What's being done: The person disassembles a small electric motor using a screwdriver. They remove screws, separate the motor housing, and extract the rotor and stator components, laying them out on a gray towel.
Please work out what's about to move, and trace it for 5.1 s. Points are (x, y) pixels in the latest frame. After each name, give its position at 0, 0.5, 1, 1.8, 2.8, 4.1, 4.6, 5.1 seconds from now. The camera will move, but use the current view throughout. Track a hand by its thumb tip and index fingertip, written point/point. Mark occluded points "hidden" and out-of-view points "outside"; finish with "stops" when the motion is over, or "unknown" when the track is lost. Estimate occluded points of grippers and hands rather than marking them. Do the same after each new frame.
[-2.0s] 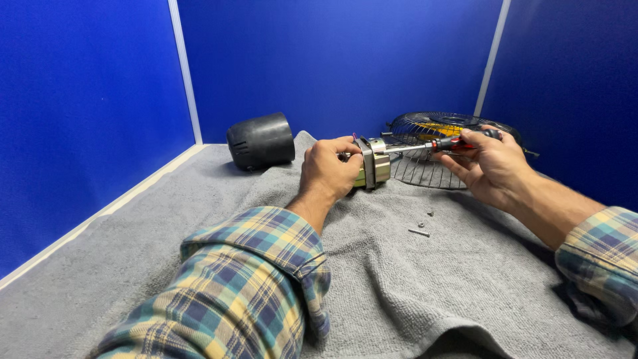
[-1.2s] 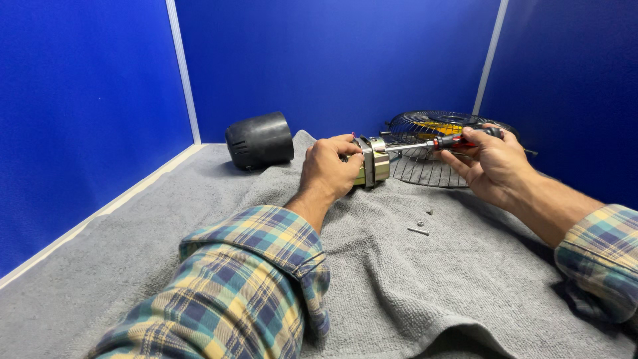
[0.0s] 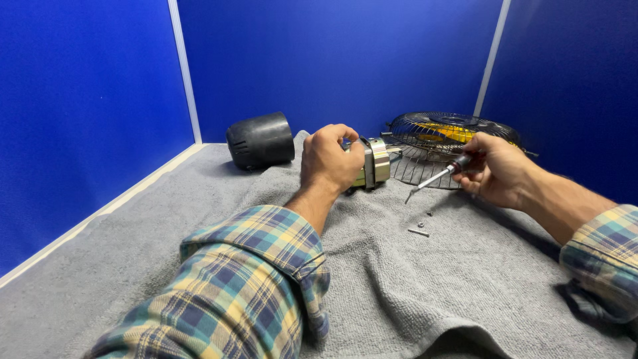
red and black screwdriver: (454, 167) (451, 181) (458, 174) (463, 169) (441, 166) (421, 158) (440, 165) (456, 170)
electric motor with shaft and wires: (367, 164) (361, 152) stops
long silver screw: (409, 196) (405, 226) (422, 216) (396, 227) stops
left hand: (353, 148)/(354, 144) (409, 195)/(400, 192) (398, 204)/(400, 200) (381, 192)/(377, 190) (360, 196)/(336, 177) (346, 204)/(333, 198) (347, 202)/(345, 195) (399, 222)/(398, 215)
right hand: (467, 147)/(468, 150) (459, 157)/(461, 157) (468, 148)/(473, 150) (477, 148)/(476, 151) (462, 147)/(471, 143) (435, 147)/(450, 123) (463, 140)/(476, 116) (476, 138)/(486, 114)

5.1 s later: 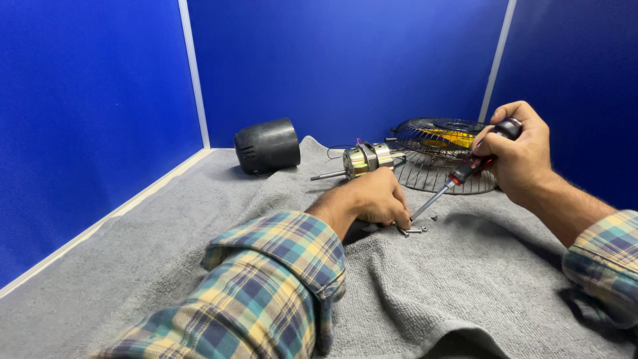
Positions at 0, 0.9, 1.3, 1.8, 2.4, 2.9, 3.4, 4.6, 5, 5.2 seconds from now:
red and black screwdriver: (463, 175) (447, 185) (439, 186) (449, 162) (449, 159) (444, 151) (436, 164) (435, 173) (433, 177) (433, 179)
electric motor with shaft and wires: (367, 160) (371, 166) (368, 166) (363, 169) (372, 163) (357, 163) stops
metal motor end cap: (383, 157) (385, 165) (382, 166) (372, 167) (377, 162) (361, 161) stops
flat metal bracket: hidden (397, 156) (399, 155) (382, 160) (388, 157) (375, 158) (377, 168) stops
small silver nut: (393, 217) (404, 226) stops
left hand: (405, 226)/(405, 219) (373, 198)/(346, 150) (370, 195)/(349, 146) (351, 202)/(347, 140) (369, 192)/(366, 140) (372, 197)/(340, 141) (360, 194)/(362, 143) (372, 187)/(361, 144) stops
right hand: (484, 143)/(494, 120) (463, 166)/(465, 167) (455, 167)/(465, 168) (476, 143)/(491, 135) (476, 141)/(491, 133) (471, 135)/(490, 123) (461, 151)/(470, 145) (456, 158)/(458, 168) (462, 166)/(454, 171) (459, 174)/(450, 172)

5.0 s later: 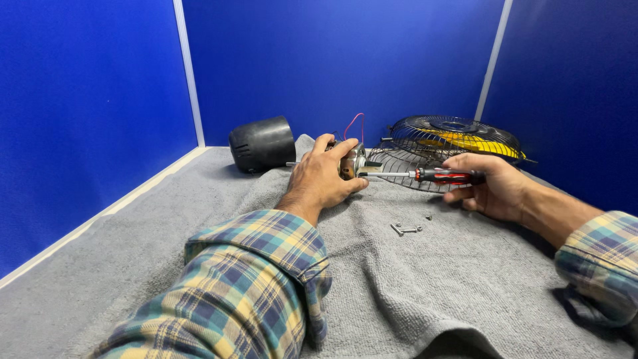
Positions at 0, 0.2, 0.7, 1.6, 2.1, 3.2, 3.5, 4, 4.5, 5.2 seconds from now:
left hand: (366, 187)/(354, 142) (366, 189)/(353, 141) (366, 186)/(361, 136) (347, 193)/(345, 141) (354, 184)/(340, 139) (353, 183)/(338, 140) unknown
right hand: (455, 165)/(447, 170) (452, 173)/(443, 171) (444, 173)/(440, 171) (451, 162)/(448, 162) (461, 164)/(453, 163) (471, 172)/(463, 156) (452, 157)/(451, 162) (460, 156)/(461, 158) stops

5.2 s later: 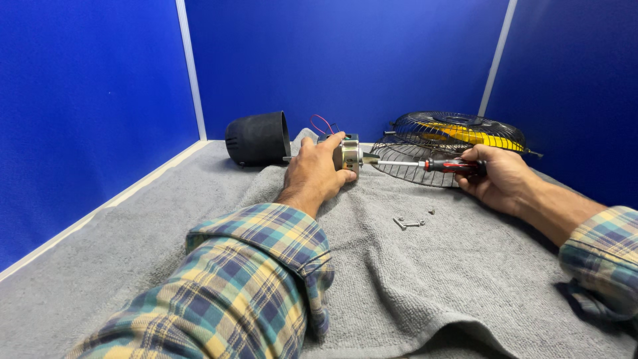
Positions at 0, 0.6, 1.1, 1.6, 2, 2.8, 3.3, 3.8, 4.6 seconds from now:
right hand: (466, 152)/(466, 157) (460, 153)/(459, 157) (448, 154)/(444, 160) (470, 166)/(462, 152) (468, 166)/(457, 152) (460, 155)/(451, 142) (467, 146)/(452, 149) (468, 156)/(454, 157) (459, 146)/(451, 157)

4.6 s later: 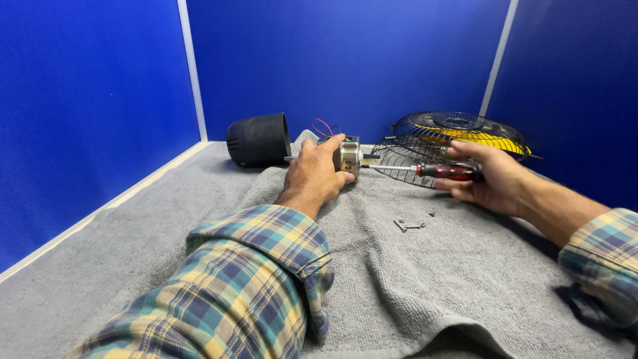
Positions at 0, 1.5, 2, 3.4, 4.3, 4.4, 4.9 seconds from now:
red and black screwdriver: (427, 170) (408, 195) stops
electric motor with shaft and wires: (342, 159) (358, 160) (363, 157) (339, 148) (334, 147) stops
metal motor end cap: (350, 158) (368, 162) (372, 157) stops
left hand: (354, 180)/(341, 135) (370, 199)/(368, 133) (376, 185)/(359, 144) (384, 178)/(372, 139) (375, 178)/(369, 142) stops
right hand: (458, 146)/(451, 158) (385, 169)/(390, 168) (390, 164)/(394, 164) (392, 167)/(393, 152) (392, 167)/(387, 175) (392, 167)/(386, 177) (394, 163)/(389, 168)

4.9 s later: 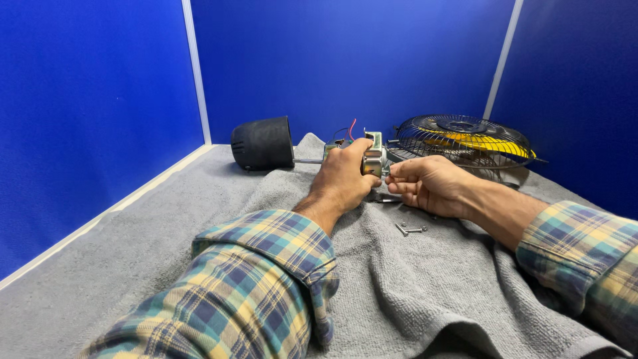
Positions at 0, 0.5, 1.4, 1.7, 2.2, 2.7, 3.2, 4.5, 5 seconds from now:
metal motor end cap: (375, 162) (374, 160) (384, 158) (393, 164) (397, 163) (394, 152) (346, 151) hidden hidden
flat metal bracket: hidden hidden (403, 160) (410, 168) (409, 166) (409, 165) (398, 153) (391, 142) (390, 141)
left hand: (378, 181)/(369, 143) (377, 181)/(370, 145) (384, 182)/(381, 148) (383, 185)/(395, 150) (380, 185)/(405, 161) (392, 170)/(397, 145) (355, 146)/(344, 137) (395, 147)/(388, 141) (376, 147)/(373, 140)
right hand: (395, 167)/(391, 172) (393, 167)/(388, 177) (405, 152)/(401, 153) (406, 155)/(403, 162) (413, 162)/(406, 169) (412, 150)/(406, 154) (413, 161)/(408, 158) (402, 146)/(398, 139) (402, 153)/(402, 135)

